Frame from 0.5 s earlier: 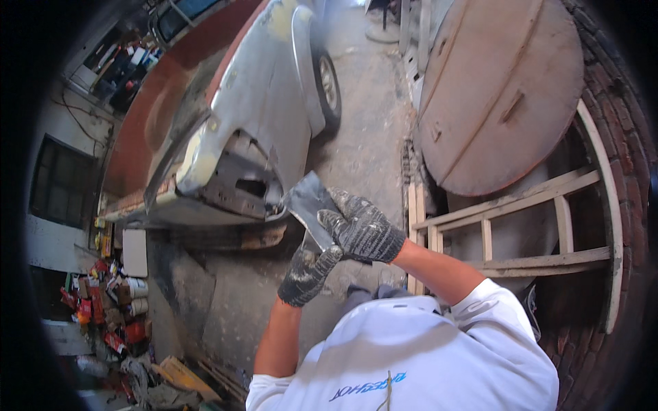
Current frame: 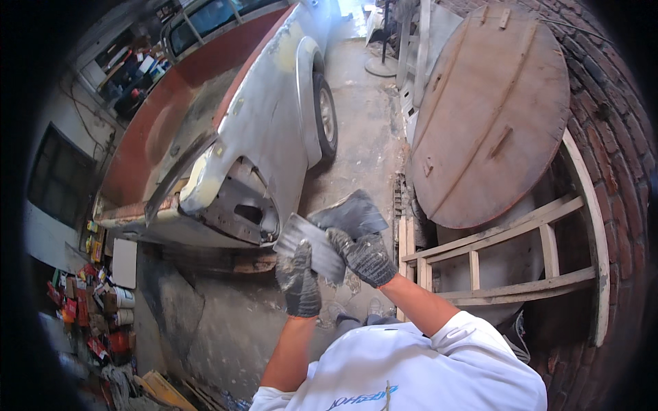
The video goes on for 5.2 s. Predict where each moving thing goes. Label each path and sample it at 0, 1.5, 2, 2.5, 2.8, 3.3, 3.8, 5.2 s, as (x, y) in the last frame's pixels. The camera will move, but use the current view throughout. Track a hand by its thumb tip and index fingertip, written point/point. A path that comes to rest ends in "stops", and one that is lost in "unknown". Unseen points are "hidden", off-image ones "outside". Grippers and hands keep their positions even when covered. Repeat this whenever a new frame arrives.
metal putty scraper blade: (309, 248) (295, 249) (298, 241) (296, 253) (291, 258) (280, 265) (275, 257) (333, 283)
metal putty scraper blade: (351, 217) (317, 232) (347, 282) (330, 261) (320, 249) (328, 251) (330, 263) (341, 252)
left hand: (307, 249)/(299, 236) (311, 255)/(302, 243) (309, 250)/(298, 237) (309, 260)/(300, 248) (302, 262)/(291, 250) (293, 268)/(281, 258) (282, 256)/(276, 248) (348, 303)/(342, 283)
right hand: (336, 243)/(331, 224) (321, 241)/(312, 221) (333, 269)/(324, 258) (333, 275)/(329, 263) (325, 266)/(316, 250) (335, 258)/(327, 242) (339, 258)/(334, 242) (336, 260)/(329, 245)

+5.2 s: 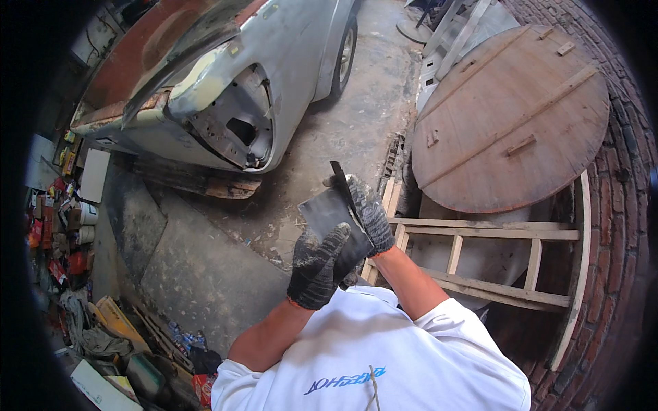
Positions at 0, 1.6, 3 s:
metal putty scraper blade: (335, 227) (350, 93) (403, 7)
metal putty scraper blade: (345, 193) (380, 106) (413, 13)
left hand: (345, 254)/(348, 229) (354, 106)/(357, 97) (407, 8)/(403, 9)
right hand: (337, 201)/(334, 182) (379, 118)/(383, 102) (414, 14)/(415, 14)

